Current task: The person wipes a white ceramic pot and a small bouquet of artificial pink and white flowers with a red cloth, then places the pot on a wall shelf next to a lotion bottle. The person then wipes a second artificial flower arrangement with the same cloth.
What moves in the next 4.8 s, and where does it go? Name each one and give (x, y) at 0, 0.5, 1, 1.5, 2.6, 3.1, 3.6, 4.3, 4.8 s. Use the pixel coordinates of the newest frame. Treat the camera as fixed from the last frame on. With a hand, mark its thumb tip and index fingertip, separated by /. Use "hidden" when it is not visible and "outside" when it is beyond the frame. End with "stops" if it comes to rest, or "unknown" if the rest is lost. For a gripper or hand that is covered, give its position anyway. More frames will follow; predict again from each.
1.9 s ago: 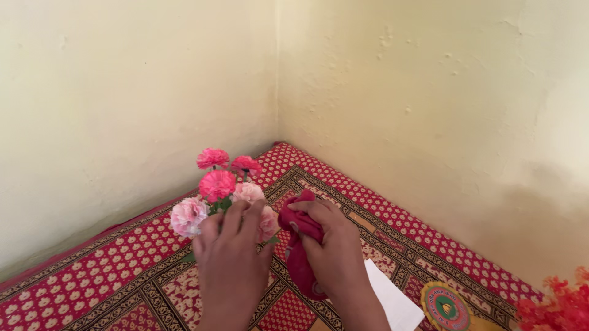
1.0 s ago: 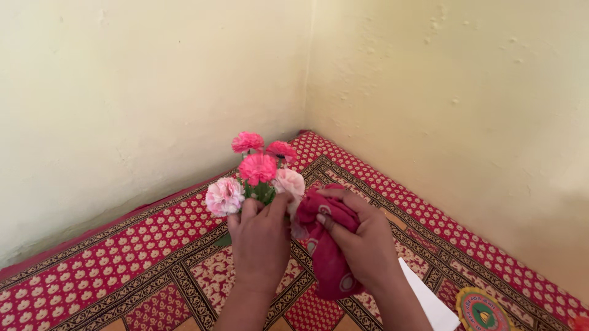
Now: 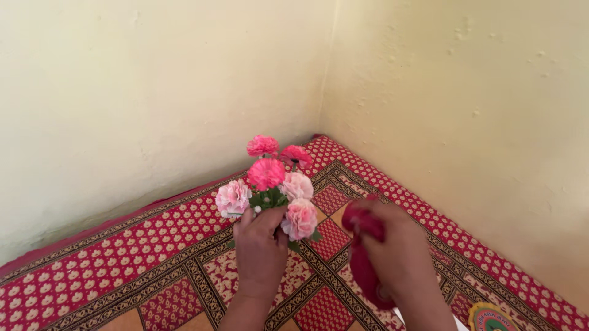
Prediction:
red patterned cloth: (364, 250) (347, 239) (332, 219) (365, 241) (339, 298) (334, 279) (370, 278) (386, 288) (370, 308)
white pot of pink artificial flowers: (267, 197) (269, 195) (269, 196) (268, 196) (265, 196) (268, 196) (273, 198) (278, 204) (278, 204)
left hand: (282, 228)/(287, 210) (282, 231)/(287, 215) (284, 233)/(290, 217) (283, 234)/(289, 214) (284, 225)/(282, 212) (286, 226)/(285, 212) (286, 227)/(287, 205) (372, 249)/(373, 234) (294, 222)/(289, 232)
right hand: (350, 233)/(345, 216) (348, 227)/(341, 198) (314, 227)/(321, 204) (360, 206)/(364, 205) (324, 283)/(319, 283) (314, 233)/(310, 233) (350, 236)/(344, 243) (371, 244)/(357, 246) (354, 251)/(330, 258)

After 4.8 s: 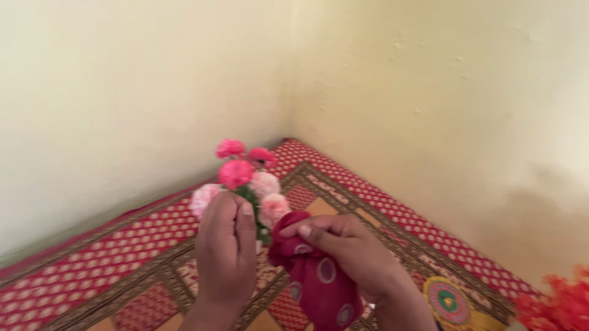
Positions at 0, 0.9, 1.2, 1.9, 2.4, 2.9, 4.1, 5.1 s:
red patterned cloth: (318, 274) (54, 283) (62, 279) (178, 240) (293, 230) (312, 229) (312, 228) (269, 238)
white pot of pink artificial flowers: (241, 195) (241, 195) (241, 195) (241, 195) (241, 195) (241, 190) (238, 197) (232, 185)
left hand: (248, 202)/(245, 213) outside outside (137, 177)/(144, 155) (244, 202)/(245, 187) (280, 231)/(272, 184) (266, 232)/(263, 198) (192, 198)/(181, 189)
right hand: (304, 227)/(285, 236) (4, 259)/(22, 254) (17, 255)/(30, 251) (158, 214)/(160, 205) (289, 203)/(284, 194) (301, 209)/(310, 188) (302, 225)/(302, 196) (244, 224)/(243, 202)

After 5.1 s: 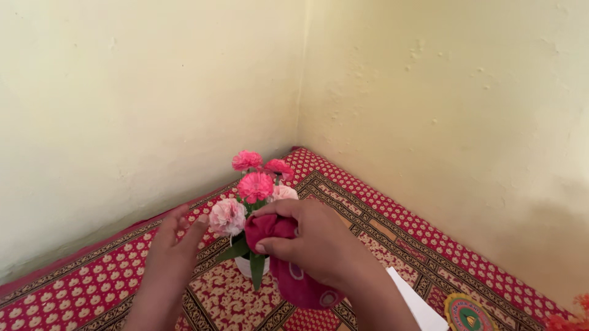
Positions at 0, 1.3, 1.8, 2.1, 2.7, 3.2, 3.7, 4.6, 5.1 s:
red patterned cloth: (289, 263) (261, 251) (258, 230) (276, 219) (259, 276) (273, 246) (263, 233) (239, 270) (275, 234)
left hand: (204, 217)/(191, 206) (195, 214)/(234, 208) (193, 215)/(240, 211) (193, 215)/(238, 213) (204, 212)/(241, 205) (206, 212)/(249, 208) (202, 212)/(246, 210) (194, 213)/(252, 213) (192, 212)/(243, 210)
right hand: (263, 248)/(260, 223) (240, 250)/(237, 227) (245, 229)/(246, 205) (262, 230)/(265, 208) (240, 284)/(232, 260) (249, 243)/(248, 218) (246, 225)/(251, 209) (233, 274)/(237, 262) (251, 221)/(261, 200)

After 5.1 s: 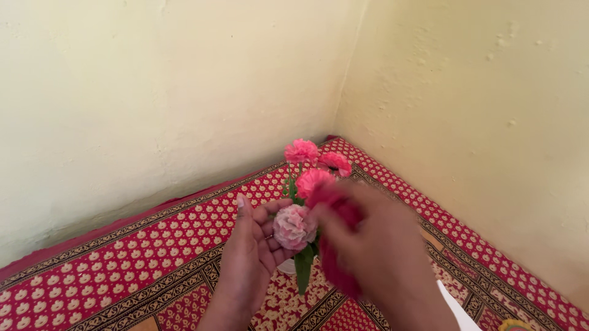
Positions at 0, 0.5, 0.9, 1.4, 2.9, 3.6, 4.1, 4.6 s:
red patterned cloth: (337, 237) (419, 243) (388, 238) (366, 232) (394, 255) (386, 249) (364, 272) (357, 267)
white pot of pink artificial flowers: (304, 210) (304, 210) (304, 210) (311, 202) (317, 220) (310, 217) (310, 217) (321, 207)
left hand: (238, 201)/(291, 203) (280, 211)/(260, 183) (323, 207)/(333, 175) (315, 229)/(317, 184) (311, 243)/(313, 214) (316, 185)/(305, 151) (256, 214)/(255, 210) (270, 233)/(270, 232)
right hand: (312, 220)/(320, 195) (401, 190)/(404, 186) (376, 211)/(383, 187) (352, 222)/(350, 195) (374, 235)/(370, 213) (373, 239)/(362, 214) (336, 261)/(325, 238) (336, 265)/(330, 248)

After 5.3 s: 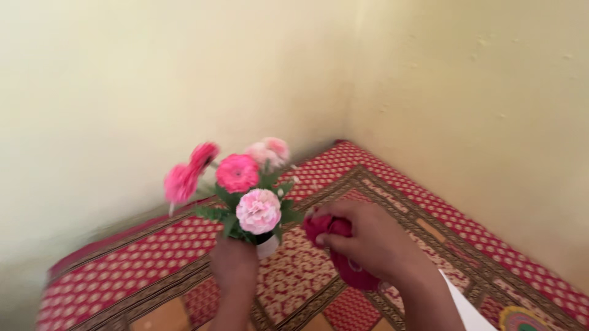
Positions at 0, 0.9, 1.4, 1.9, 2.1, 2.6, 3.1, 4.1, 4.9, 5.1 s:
red patterned cloth: (342, 248) (284, 213) (264, 250) (226, 231) (204, 261) (226, 239) (224, 251) (306, 204) (288, 238) (300, 231)
white pot of pink artificial flowers: (243, 197) (214, 190) (214, 190) (214, 190) (214, 190) (214, 190) (214, 190) (252, 219) (249, 218) (255, 221)
left hand: (241, 238)/(234, 240) (185, 205)/(184, 199) (171, 196)/(214, 191) (157, 199)/(222, 196) (168, 201)/(233, 202) (161, 200)/(224, 194) (146, 199)/(207, 190) (265, 218)/(263, 187) (267, 218)/(262, 179) (266, 226)/(259, 174)
right hand: (318, 239)/(313, 216) (267, 199)/(269, 171) (247, 235)/(243, 212) (215, 240)/(210, 200) (201, 272)/(183, 247) (216, 248)/(209, 208) (218, 259)/(205, 231) (296, 204)/(288, 181) (274, 228)/(261, 195) (296, 234)/(285, 206)

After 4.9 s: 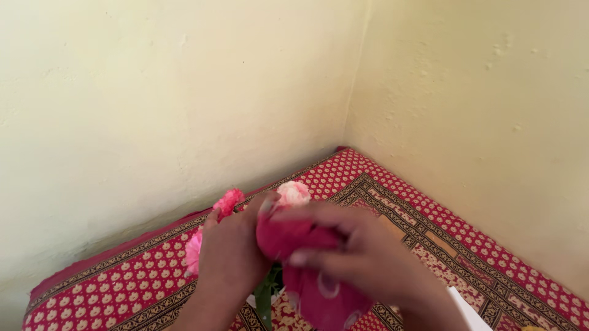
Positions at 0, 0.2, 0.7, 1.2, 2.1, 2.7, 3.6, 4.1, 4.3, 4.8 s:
red patterned cloth: (311, 265) (321, 254) (340, 224) (350, 234) (325, 241) (302, 243) (334, 317) (332, 323) (332, 323) (358, 305)
white pot of pink artificial flowers: (265, 241) (272, 243) (276, 250) (276, 243) (262, 244) (262, 244) (262, 244) (267, 236) (261, 238) (276, 233)
left hand: (281, 237)/(275, 194) (280, 245)/(272, 190) (280, 247)/(267, 192) (274, 251)/(266, 193) (259, 215)/(248, 194) (185, 203)/(190, 195) (197, 211)/(222, 212) (238, 244)/(241, 242) (243, 248)/(246, 246) (280, 266)/(288, 269)
right hand: (296, 254)/(279, 216) (317, 258)/(303, 226) (334, 229)/(321, 199) (338, 219)/(337, 190) (324, 246)/(301, 212) (291, 222)/(287, 192) (296, 299)/(293, 277) (296, 312)/(289, 276) (300, 311)/(292, 279) (320, 273)/(322, 255)

